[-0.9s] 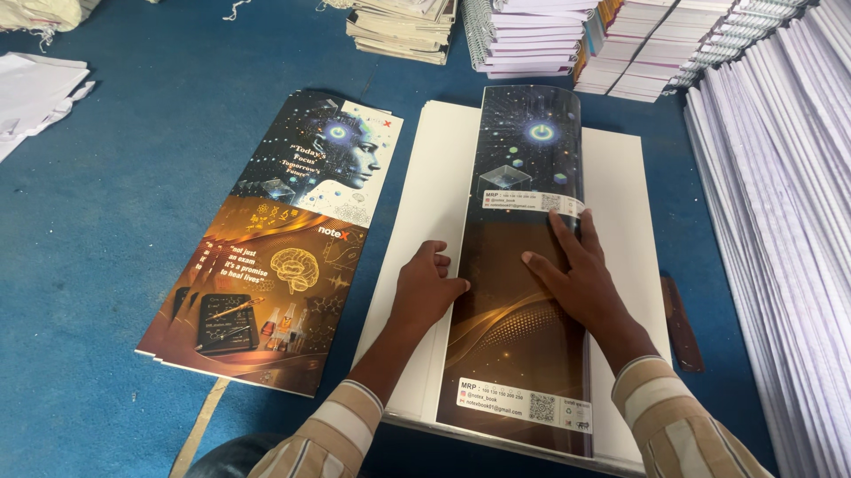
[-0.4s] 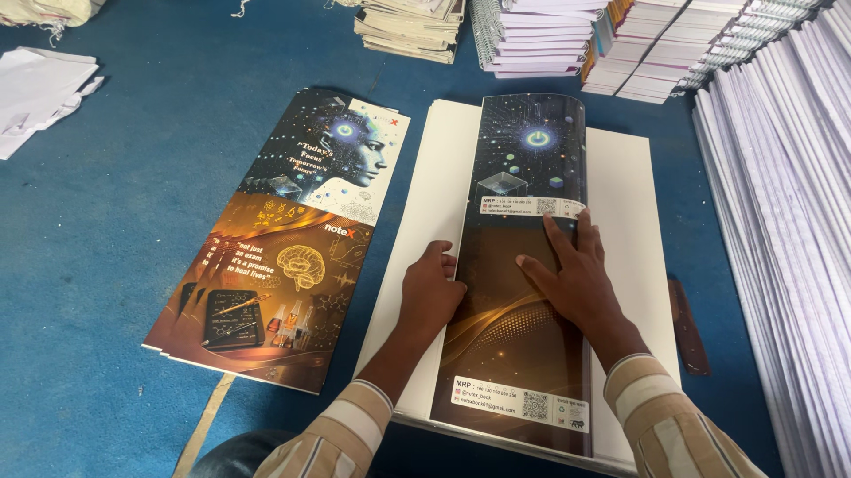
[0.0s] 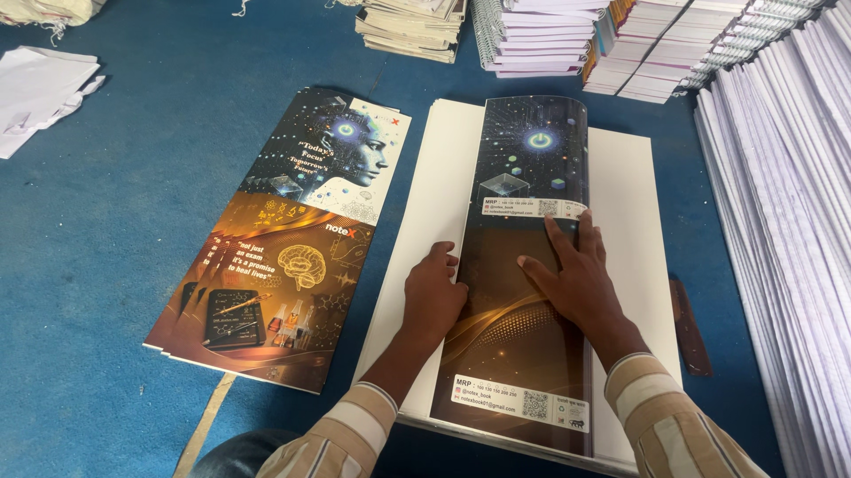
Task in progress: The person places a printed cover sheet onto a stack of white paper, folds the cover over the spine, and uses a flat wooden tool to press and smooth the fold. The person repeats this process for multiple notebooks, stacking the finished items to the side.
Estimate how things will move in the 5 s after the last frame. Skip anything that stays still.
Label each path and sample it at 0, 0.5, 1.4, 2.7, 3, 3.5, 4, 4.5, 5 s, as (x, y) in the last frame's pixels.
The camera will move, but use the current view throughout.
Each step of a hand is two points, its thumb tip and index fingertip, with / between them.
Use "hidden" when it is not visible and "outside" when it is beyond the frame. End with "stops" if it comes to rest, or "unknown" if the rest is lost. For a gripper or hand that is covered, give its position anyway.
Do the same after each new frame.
left hand: (463, 287)/(452, 246) (458, 286)/(455, 249) (480, 286)/(482, 263) (509, 258)/(501, 219) (509, 257)/(497, 220) (525, 257)/(499, 214) stops
right hand: (521, 264)/(547, 219) (519, 265)/(545, 222) (518, 266)/(544, 223) (519, 268)/(561, 230) (523, 266)/(558, 231) (547, 263)/(557, 237) (634, 257)/(627, 250) (683, 291)/(680, 293) (674, 320)/(693, 325)

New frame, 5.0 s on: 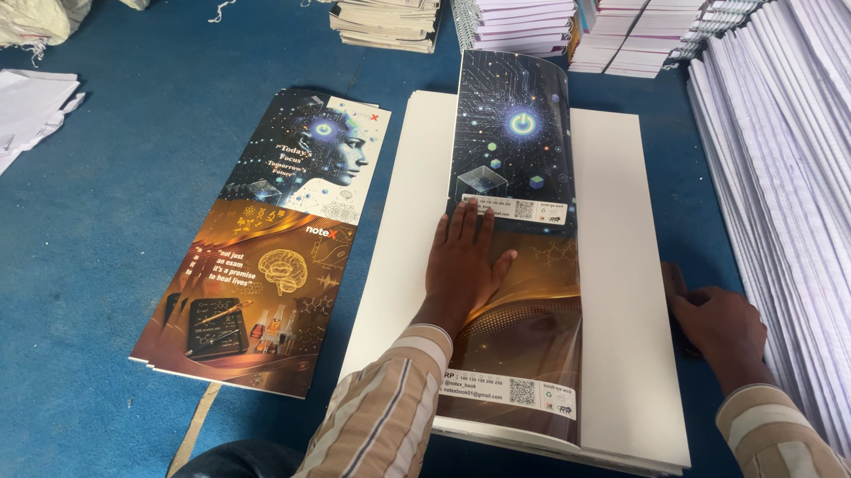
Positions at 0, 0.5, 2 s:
flat brown wooden tool: (681, 309) (699, 270) (561, 284)
right hand: (672, 302)/(693, 306) (692, 270)/(708, 259) (560, 296)/(551, 264)

